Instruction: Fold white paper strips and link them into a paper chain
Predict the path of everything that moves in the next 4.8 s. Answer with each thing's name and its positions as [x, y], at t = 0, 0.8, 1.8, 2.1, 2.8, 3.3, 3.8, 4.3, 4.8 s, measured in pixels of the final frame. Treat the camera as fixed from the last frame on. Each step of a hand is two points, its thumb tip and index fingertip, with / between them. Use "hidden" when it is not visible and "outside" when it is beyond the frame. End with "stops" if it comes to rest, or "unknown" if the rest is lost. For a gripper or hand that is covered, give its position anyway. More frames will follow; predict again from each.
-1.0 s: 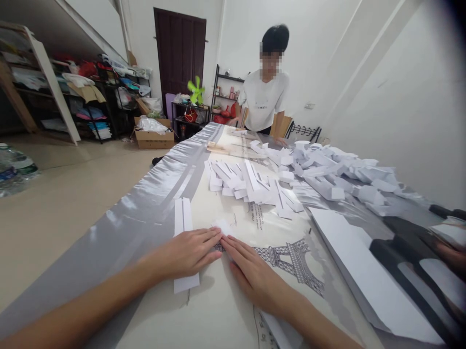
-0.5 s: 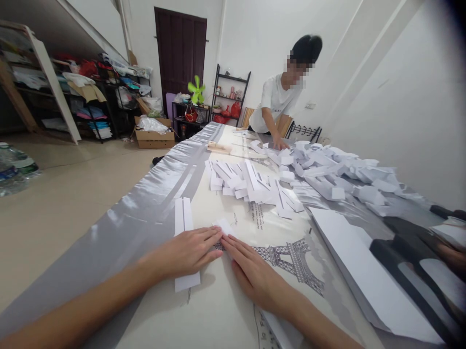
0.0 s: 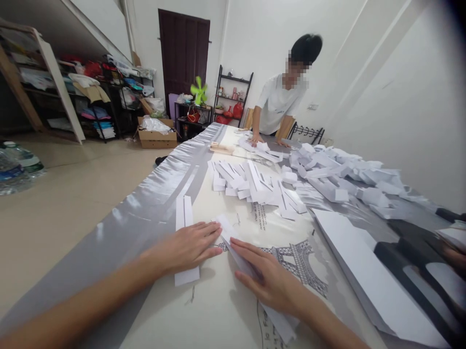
long white paper strip: [248, 264] [240, 260] [239, 254] [239, 255] [231, 250] stops
left hand: [220, 252]/[225, 235] [212, 250]/[226, 234] [214, 258]/[225, 234] [216, 259]/[226, 234] [208, 237]/[216, 224] [206, 232]/[215, 223] [206, 232]/[215, 223] [212, 243]/[220, 230] [212, 246]/[221, 233]
right hand: [239, 276]/[231, 244] [237, 277]/[230, 248] [239, 270]/[222, 251] [240, 271]/[223, 252] [239, 297]/[229, 254] [247, 313]/[229, 258] [250, 317]/[231, 261] [249, 317]/[231, 267] outside/[251, 293]

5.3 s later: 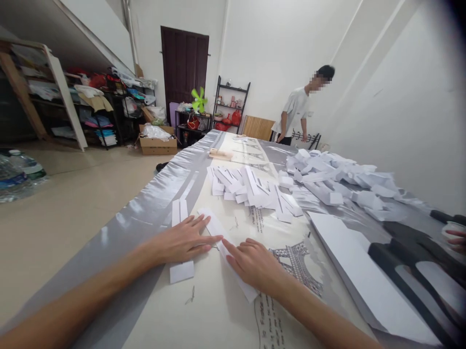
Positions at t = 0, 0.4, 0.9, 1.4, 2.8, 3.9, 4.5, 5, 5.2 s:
long white paper strip: [226, 250] [227, 249] [225, 246] [230, 241] [232, 250] [231, 242] [235, 228] [240, 224] [244, 219]
left hand: [210, 250]/[223, 239] [204, 235]/[214, 221] [201, 228]/[207, 217] [211, 240]/[215, 239] [219, 249]/[222, 252] [211, 232]/[213, 238] [195, 218]/[191, 222] [196, 220]/[185, 226] [204, 223]/[192, 230]
right hand: [232, 258]/[224, 250] [231, 255]/[224, 249] [233, 269]/[233, 267] [251, 258]/[246, 264] [241, 249]/[240, 260] [251, 238]/[247, 247] [273, 233]/[273, 238] [291, 225]/[293, 228] [296, 212]/[295, 210]

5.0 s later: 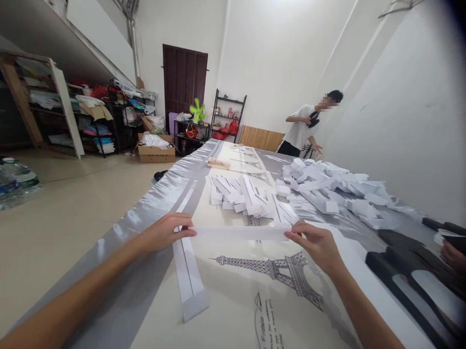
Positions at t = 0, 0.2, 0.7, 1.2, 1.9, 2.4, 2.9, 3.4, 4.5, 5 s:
long white paper strip: [239, 234] [243, 229] [270, 279] [246, 297] [246, 288] [250, 285] [246, 287] [243, 282] [245, 288] [244, 286]
left hand: [196, 230]/[184, 236] [204, 234]/[192, 240] [228, 263]/[222, 280] [223, 247]/[220, 246] [220, 259]/[222, 257] [222, 263]/[225, 256] [220, 262]/[225, 260] [215, 252]/[220, 250] [219, 259]/[224, 247] [220, 261]/[224, 250]
right hand: [289, 234]/[291, 238] [294, 221]/[292, 219] [266, 233]/[262, 235] [231, 270]/[227, 265] [241, 263]/[235, 256] [245, 265]/[235, 253] [234, 275]/[224, 254] [230, 286]/[222, 256] [238, 278]/[220, 255] [238, 276]/[226, 257]

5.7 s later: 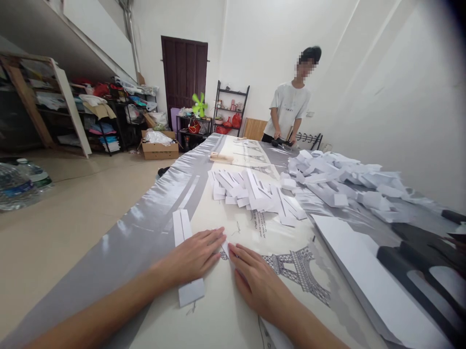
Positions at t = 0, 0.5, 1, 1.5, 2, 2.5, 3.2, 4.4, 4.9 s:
long white paper strip: [245, 279] [247, 280] [229, 261] [227, 258] [230, 262] [236, 267] [231, 252] [230, 256] [232, 245]
left hand: [222, 255]/[231, 240] [222, 255]/[230, 240] [214, 246]/[215, 231] [226, 249]/[215, 227] [225, 249]/[216, 226] [225, 248]/[215, 227] [217, 248]/[214, 253] [225, 256]/[221, 267] [209, 242]/[199, 247]
right hand: [240, 270]/[226, 251] [241, 272]/[225, 252] [242, 284]/[226, 262] [243, 283]/[225, 265] [253, 310]/[234, 276] outside/[255, 319] [248, 257]/[242, 258] [237, 259]/[237, 271] [260, 248]/[263, 255]

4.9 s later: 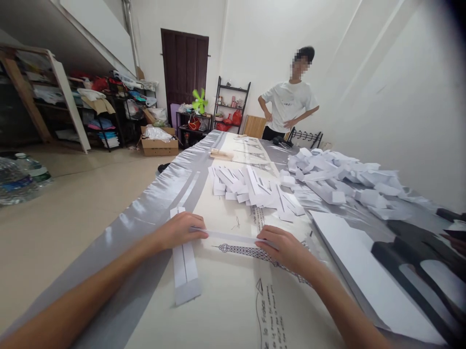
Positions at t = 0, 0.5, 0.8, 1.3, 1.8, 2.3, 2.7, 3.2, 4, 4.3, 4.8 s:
long white paper strip: [232, 238] [232, 235] [233, 233] [230, 239] [233, 235] [241, 229] [245, 226] [245, 228] [234, 253] [234, 258] [227, 264]
left hand: [209, 235]/[200, 240] [197, 228]/[187, 233] [195, 233]/[182, 239] [204, 254]/[196, 256] [207, 250]/[197, 251] [224, 242]/[225, 246] [225, 245]/[237, 237] [223, 242]/[228, 234] [233, 258]/[227, 242] [234, 251]/[229, 249] [212, 216]/[205, 233]
right hand: [259, 241]/[262, 248] [272, 235]/[273, 238] [275, 234]/[274, 234] [274, 230]/[272, 227] [283, 221]/[279, 225] [263, 221]/[261, 222] [249, 223]/[245, 226] [248, 225]/[246, 231] [235, 239]/[231, 251] [230, 251]/[222, 262] [228, 271]/[223, 243]

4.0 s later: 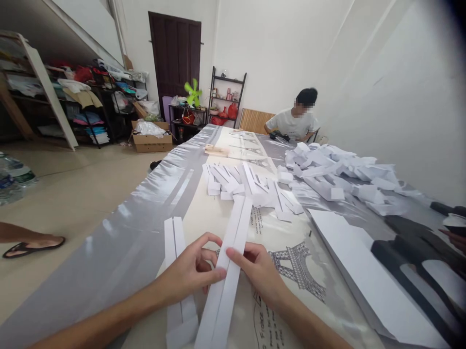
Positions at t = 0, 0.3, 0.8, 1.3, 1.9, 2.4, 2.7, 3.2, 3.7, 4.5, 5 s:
long white paper strip: [229, 263] [229, 269] [221, 276] [217, 275] [214, 271] [228, 271] [227, 268] [226, 262] stops
white paper strip with folded end tab: [178, 276] [178, 276] [178, 276] [178, 276] [178, 276] [185, 268] [205, 261] stops
left hand: [227, 269]/[221, 249] [229, 262]/[224, 258] [204, 222]/[197, 240] [200, 219]/[198, 229] [189, 209]/[189, 215] [202, 240]/[201, 227] [215, 240]/[210, 223] [218, 242]/[214, 220] stops
right hand: [229, 248]/[225, 260] [224, 264]/[215, 276] [222, 283]/[217, 251] [220, 287]/[213, 269] [223, 287]/[213, 274] [229, 274]/[223, 263] [228, 270]/[221, 261] [229, 269]/[221, 265] [233, 322]/[224, 305] [229, 310]/[222, 318] [226, 314]/[217, 322]

